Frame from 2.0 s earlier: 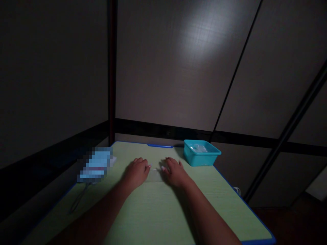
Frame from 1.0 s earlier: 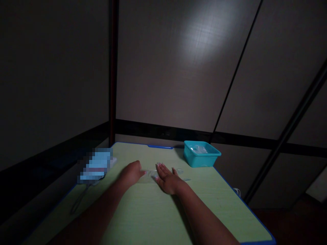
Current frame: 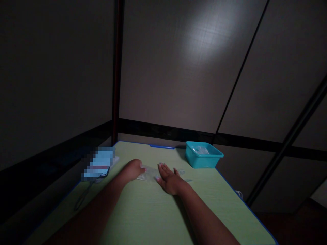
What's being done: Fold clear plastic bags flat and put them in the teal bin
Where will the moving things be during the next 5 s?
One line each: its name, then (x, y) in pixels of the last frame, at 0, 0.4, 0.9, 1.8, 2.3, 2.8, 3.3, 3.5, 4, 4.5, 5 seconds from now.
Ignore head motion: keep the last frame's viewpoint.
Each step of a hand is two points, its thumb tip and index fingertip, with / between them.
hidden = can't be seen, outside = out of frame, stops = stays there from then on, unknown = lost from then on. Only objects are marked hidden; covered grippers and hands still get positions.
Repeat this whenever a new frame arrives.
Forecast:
clear plastic bag: (154, 175) (154, 173) (153, 169) (155, 167) (159, 172) (162, 172) (165, 176) stops
left hand: (145, 170)/(141, 170) (147, 162)/(145, 166) (152, 159)/(149, 163) (148, 153)/(151, 159) (156, 170)/(155, 168) (157, 174)/(157, 166) (158, 176)/(158, 169) (157, 176)/(159, 170) (160, 176)/(161, 169) (161, 179)/(161, 170) (159, 180)/(161, 170)
right hand: (158, 178)/(159, 165) (158, 178)/(163, 163) (147, 188)/(154, 168) (156, 171)/(153, 172) (160, 164)/(160, 170) (166, 162)/(166, 166) (173, 169)/(174, 172) (176, 169)/(176, 171) (175, 166)/(174, 167) (172, 162)/(172, 163) (173, 166)/(173, 165)

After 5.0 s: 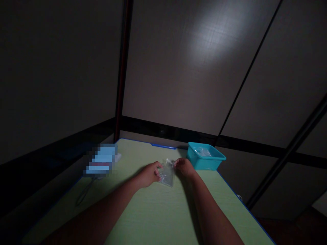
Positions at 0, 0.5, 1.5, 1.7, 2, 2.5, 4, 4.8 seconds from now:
left hand: (160, 180)/(162, 169) (160, 181)/(163, 170) (160, 178)/(163, 176) (159, 178)/(162, 175) (167, 184)/(166, 181) (167, 189)/(170, 181) (169, 203)/(173, 185) (166, 195)/(170, 174)
right hand: (174, 166)/(175, 165) (172, 164)/(172, 163) (164, 168)/(165, 161) (166, 170)/(165, 161) (164, 174)/(164, 161) unknown

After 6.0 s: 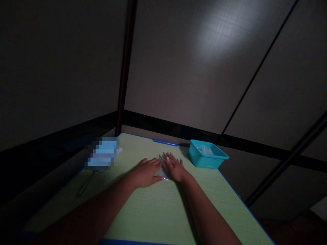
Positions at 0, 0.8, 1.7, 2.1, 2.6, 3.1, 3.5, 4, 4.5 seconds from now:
clear plastic bag: (163, 169) (157, 160) (167, 157) (163, 162) (161, 168) (160, 168) (161, 169) (158, 169) (158, 169)
left hand: (163, 179)/(164, 164) (154, 164)/(156, 159) (162, 159)/(161, 162) (162, 160)/(161, 158) (158, 164)/(157, 158) (158, 171)/(156, 155) (158, 178)/(158, 158) (150, 162)/(151, 152) unknown
right hand: (167, 160)/(164, 155) (161, 176)/(160, 178) (181, 151)/(173, 154) (180, 151)/(174, 155) (172, 160)/(173, 167) (170, 173)/(169, 168) (170, 174)/(168, 171) (164, 170)/(163, 169) (164, 172)/(163, 171)

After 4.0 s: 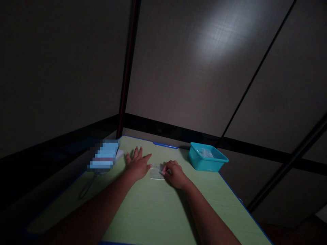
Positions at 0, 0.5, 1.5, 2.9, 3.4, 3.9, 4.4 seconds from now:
right hand: (164, 173)/(164, 172) (164, 175)/(164, 174) (170, 171)/(167, 172) (169, 172)/(165, 166) (169, 173)/(165, 165) (169, 173)/(166, 171) unknown

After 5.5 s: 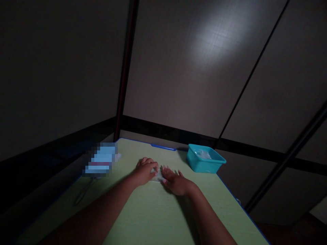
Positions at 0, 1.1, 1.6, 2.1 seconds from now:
left hand: (155, 174)/(157, 172) (163, 188)/(164, 172) stops
right hand: (163, 181)/(161, 169) (175, 168)/(179, 172) (168, 172)/(173, 172) (168, 168)/(172, 169)

